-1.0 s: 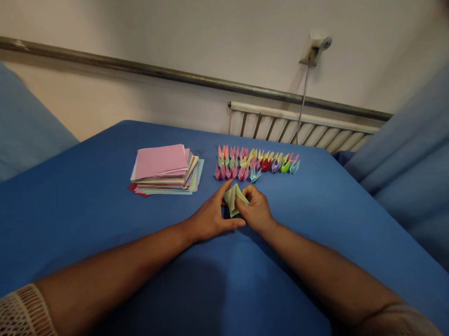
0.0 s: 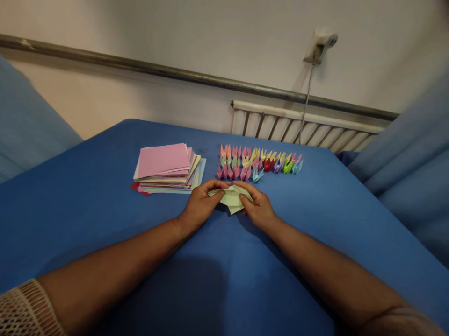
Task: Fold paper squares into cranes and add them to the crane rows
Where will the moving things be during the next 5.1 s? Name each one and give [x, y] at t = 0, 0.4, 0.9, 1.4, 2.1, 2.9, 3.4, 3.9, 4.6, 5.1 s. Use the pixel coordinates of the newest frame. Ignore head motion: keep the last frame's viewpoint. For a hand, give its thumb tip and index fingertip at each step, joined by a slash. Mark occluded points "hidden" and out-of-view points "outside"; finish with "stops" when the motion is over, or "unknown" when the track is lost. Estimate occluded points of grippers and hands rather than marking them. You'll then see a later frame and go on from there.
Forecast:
pale green folded paper: [232, 198] [232, 195] [232, 197] [236, 195] [234, 193] [229, 193] [229, 220] stops
left hand: [228, 191]/[228, 188] [223, 188]/[223, 187] [227, 195]/[227, 186] [232, 196]/[230, 189] [228, 190]/[222, 185] [229, 190]/[229, 190] [241, 211]/[238, 212] [240, 211]/[237, 214] [240, 209]/[233, 215] [240, 208]/[233, 215]
right hand: [240, 197]/[233, 183] [241, 196]/[237, 193] [241, 196]/[239, 196] [240, 196]/[243, 195] [239, 197]/[242, 183] [225, 205]/[226, 203] [237, 197]/[238, 197] [243, 189]/[243, 198] [243, 195]/[242, 192] [251, 183]/[244, 194]

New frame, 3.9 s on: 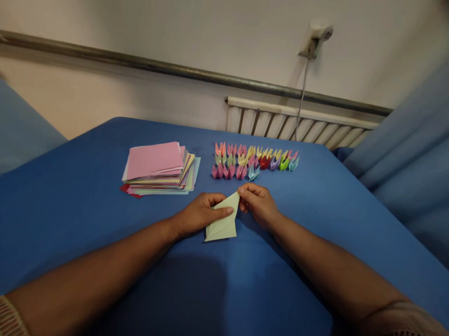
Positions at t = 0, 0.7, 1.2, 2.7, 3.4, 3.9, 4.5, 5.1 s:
pale green folded paper: [224, 221] [221, 223] [221, 220] [226, 194] [231, 203] stops
left hand: [235, 212]/[233, 215] [236, 210]/[229, 216] [235, 209]/[228, 216] [225, 189]/[223, 187] [222, 203]/[226, 204] [223, 224]/[232, 217] [226, 217]/[228, 216] [224, 210]/[220, 212]
right hand: [239, 189]/[238, 199] [238, 195]/[238, 192] [247, 183]/[240, 194] [232, 193]/[236, 199] [243, 211]/[236, 210] [238, 223]/[236, 212] [239, 216]/[239, 215] [243, 211]/[242, 211]

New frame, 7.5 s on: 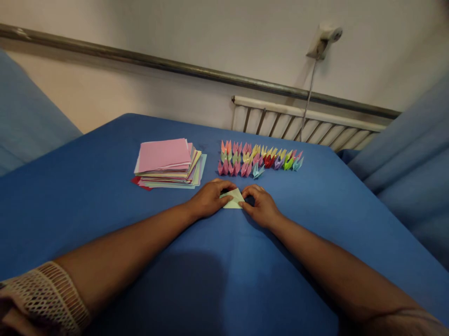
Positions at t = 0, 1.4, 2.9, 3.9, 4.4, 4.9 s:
pale green folded paper: [233, 199] [232, 203] [224, 224] stops
left hand: [232, 198]/[237, 189] [230, 205]/[234, 201] [219, 232]/[237, 223] [225, 223]/[227, 223] [228, 213]/[226, 215] [227, 213]/[225, 210]
right hand: [241, 203]/[242, 199] [245, 206]/[243, 207] [240, 222]/[231, 216] [231, 226]/[233, 226] [234, 225]/[234, 226] [235, 235]/[228, 223]

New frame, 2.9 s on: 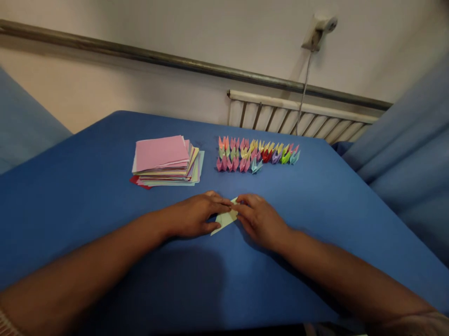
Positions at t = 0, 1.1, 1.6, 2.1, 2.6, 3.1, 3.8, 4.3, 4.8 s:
pale green folded paper: [225, 218] [225, 218] [225, 216] [225, 216] [226, 216] [227, 216] [244, 187] [243, 189] [244, 181]
left hand: [221, 226]/[237, 217] [226, 217]/[228, 217] [228, 208]/[226, 210] [227, 207]/[225, 205] [230, 203]/[226, 200] [227, 210]/[224, 206] [250, 182]/[242, 175] [247, 181]/[241, 185] [241, 176]/[239, 173]
right hand: [240, 215]/[231, 210] [232, 220]/[233, 220] [235, 218]/[235, 220] [236, 228]/[228, 218] [237, 228]/[231, 218] [238, 221]/[235, 221] [247, 183]/[248, 186] [248, 184]/[248, 188] [252, 181]/[255, 182]

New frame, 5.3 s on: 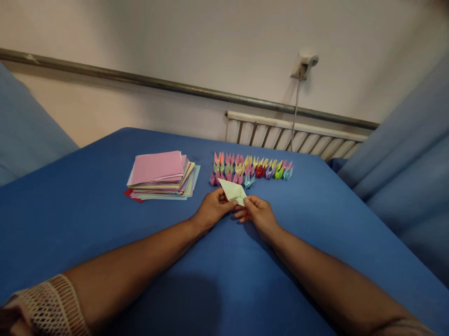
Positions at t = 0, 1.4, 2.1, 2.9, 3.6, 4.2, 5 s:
pale green folded paper: [233, 192] [235, 200] [230, 193] [237, 209] [238, 210] [234, 210] [232, 212]
left hand: [242, 203]/[238, 193] [236, 195]/[238, 195] [228, 190]/[229, 187] [243, 205]/[241, 214] [239, 200]/[241, 205] [236, 194]/[241, 200] [235, 193]/[235, 199]
right hand: [241, 197]/[239, 203] [244, 195]/[240, 203] [244, 201]/[242, 201] [240, 203]/[241, 202] [250, 194]/[244, 204] [238, 203]/[241, 210] [237, 207]/[239, 214]

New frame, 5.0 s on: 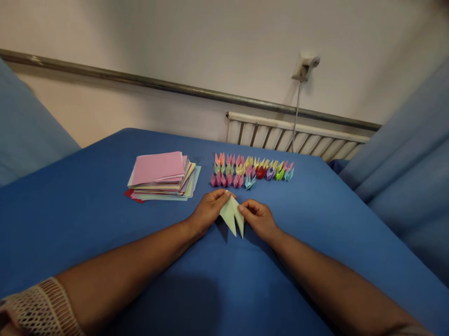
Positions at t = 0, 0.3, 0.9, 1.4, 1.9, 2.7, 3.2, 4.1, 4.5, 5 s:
pale green folded paper: [232, 214] [232, 213] [239, 202] [237, 206] [238, 217] [237, 218] [242, 217] stops
left hand: [236, 194]/[236, 200] [240, 202]/[236, 204] [237, 195]/[238, 202] [242, 203]/[238, 207] [246, 214]/[237, 216] [233, 217]/[243, 211] [240, 223]/[240, 218] [240, 216]/[237, 220] stops
right hand: [237, 208]/[240, 215] [237, 206]/[240, 215] [244, 200]/[245, 207] [239, 204]/[245, 213] [243, 201]/[246, 207] [244, 216]/[247, 220] [265, 218]/[257, 217] [261, 239]/[247, 222] [258, 241]/[250, 221] [262, 241]/[257, 223]

